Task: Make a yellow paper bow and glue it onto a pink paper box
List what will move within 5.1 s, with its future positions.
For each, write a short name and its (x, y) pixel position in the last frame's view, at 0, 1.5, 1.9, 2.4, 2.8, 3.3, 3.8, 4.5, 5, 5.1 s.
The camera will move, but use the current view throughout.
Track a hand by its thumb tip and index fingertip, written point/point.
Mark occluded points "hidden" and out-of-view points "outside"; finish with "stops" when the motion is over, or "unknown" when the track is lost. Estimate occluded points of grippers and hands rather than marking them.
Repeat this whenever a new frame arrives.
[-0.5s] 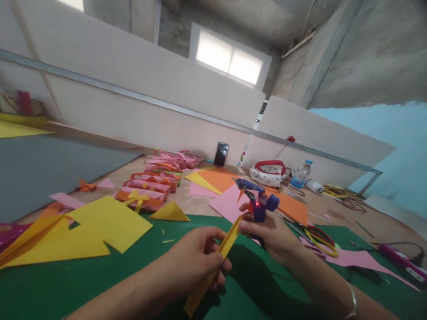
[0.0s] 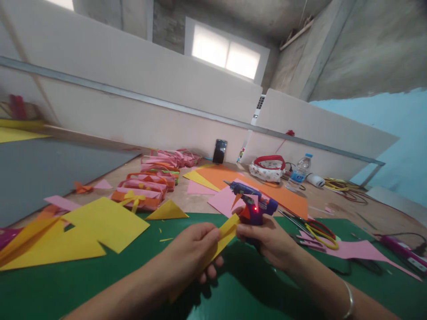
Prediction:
folded yellow paper strip: (211, 253) (219, 239) (215, 229) (220, 240) (220, 234) (222, 242) (220, 267) (200, 226) (204, 232) (204, 232)
blue hot glue gun: (254, 202) (261, 204) (269, 199) (267, 202) (265, 203) (264, 195) (257, 202) (259, 202) (255, 205) (254, 206)
left hand: (223, 229)/(225, 247) (212, 249)/(214, 263) (207, 233)/(210, 233) (228, 226)/(217, 244) (225, 242)/(224, 246) (225, 250)/(221, 256) (237, 252)/(230, 244) (210, 217)/(208, 200) (217, 222)/(211, 197) (218, 221)/(211, 197)
right hand: (238, 231)/(236, 218) (242, 227)/(241, 213) (248, 217)/(247, 208) (246, 220)/(245, 210) (240, 220)/(238, 217) (245, 210)/(245, 210) (240, 219)/(238, 218) (246, 211)/(243, 204) (244, 213)/(237, 203) (244, 213)/(239, 206)

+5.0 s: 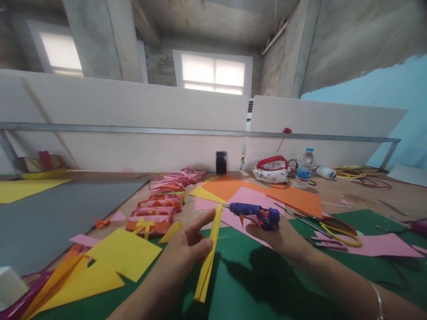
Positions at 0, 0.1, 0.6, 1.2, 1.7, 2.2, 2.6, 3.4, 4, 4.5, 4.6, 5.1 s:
folded yellow paper strip: (211, 249) (211, 249) (211, 247) (208, 249) (207, 246) (207, 242) (206, 243) (208, 236) (206, 236) (208, 240) (207, 240) (206, 237)
blue hot glue gun: (256, 214) (255, 214) (255, 216) (255, 216) (252, 223) (254, 219) (251, 229) (239, 263) (235, 275) (251, 227) (253, 222) (237, 272)
left hand: (220, 237)/(214, 212) (221, 236)/(214, 212) (219, 234)/(211, 205) (218, 236)/(212, 204) (216, 233)/(211, 204) (215, 233)/(213, 209) (215, 234)/(213, 210) (217, 232)/(214, 214) (213, 231)/(211, 214) stops
right hand: (246, 224)/(239, 214) (246, 224)/(241, 217) (245, 228)/(245, 229) (247, 228)/(242, 221) (243, 239)/(239, 233) (246, 231)/(241, 225) (243, 241)/(243, 242) (231, 281)/(245, 281) (228, 292)/(248, 295) (244, 240)/(242, 235) (246, 234)/(240, 224) (234, 287)/(248, 293)

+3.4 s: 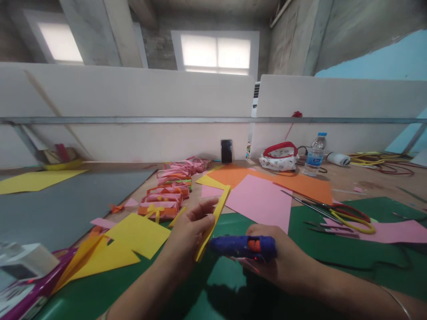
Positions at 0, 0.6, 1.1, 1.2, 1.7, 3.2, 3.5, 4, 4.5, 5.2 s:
folded yellow paper strip: (214, 220) (212, 221) (214, 225) (213, 224) (212, 222) (227, 232) (234, 241) (233, 247) (234, 248) (242, 235)
blue hot glue gun: (245, 246) (241, 257) (257, 212) (259, 208) (243, 254) (275, 187) (274, 192) (268, 199) (269, 199) (280, 188)
left hand: (222, 217)/(219, 200) (219, 216)/(217, 200) (218, 221)/(219, 201) (217, 220)/(218, 202) (217, 219)/(217, 202) (232, 228)/(228, 209) (243, 239)/(238, 218) (248, 238)/(242, 256) (249, 242)/(244, 257) (246, 242)/(240, 259)
right hand: (237, 262)/(251, 262) (234, 272)/(254, 275) (250, 225)/(248, 220) (252, 219)/(246, 210) (240, 268)/(254, 273) (259, 197)/(258, 203) (253, 213)/(261, 212) (249, 225)/(255, 221) (251, 223)/(256, 216) (260, 206)/(264, 202)

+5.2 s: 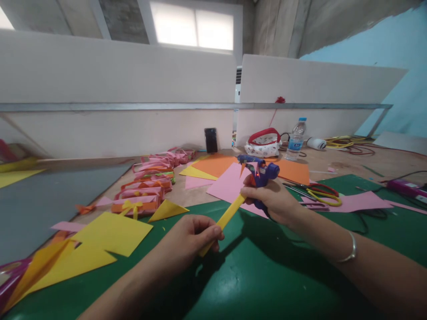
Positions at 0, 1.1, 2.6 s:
folded yellow paper strip: (223, 221) (216, 243) (218, 238)
blue hot glue gun: (260, 172) (239, 191) (268, 164)
left hand: (227, 227)/(222, 244) (235, 228)/(230, 243) (224, 239)/(221, 246)
right hand: (241, 192)/(245, 188) (220, 223)/(226, 214) (246, 176)/(251, 175)

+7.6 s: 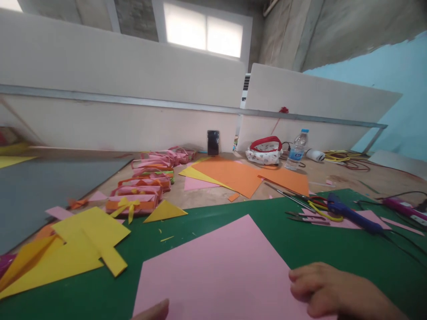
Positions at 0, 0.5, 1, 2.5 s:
large pink paper sheet: hidden (230, 282) (247, 278) (211, 238)

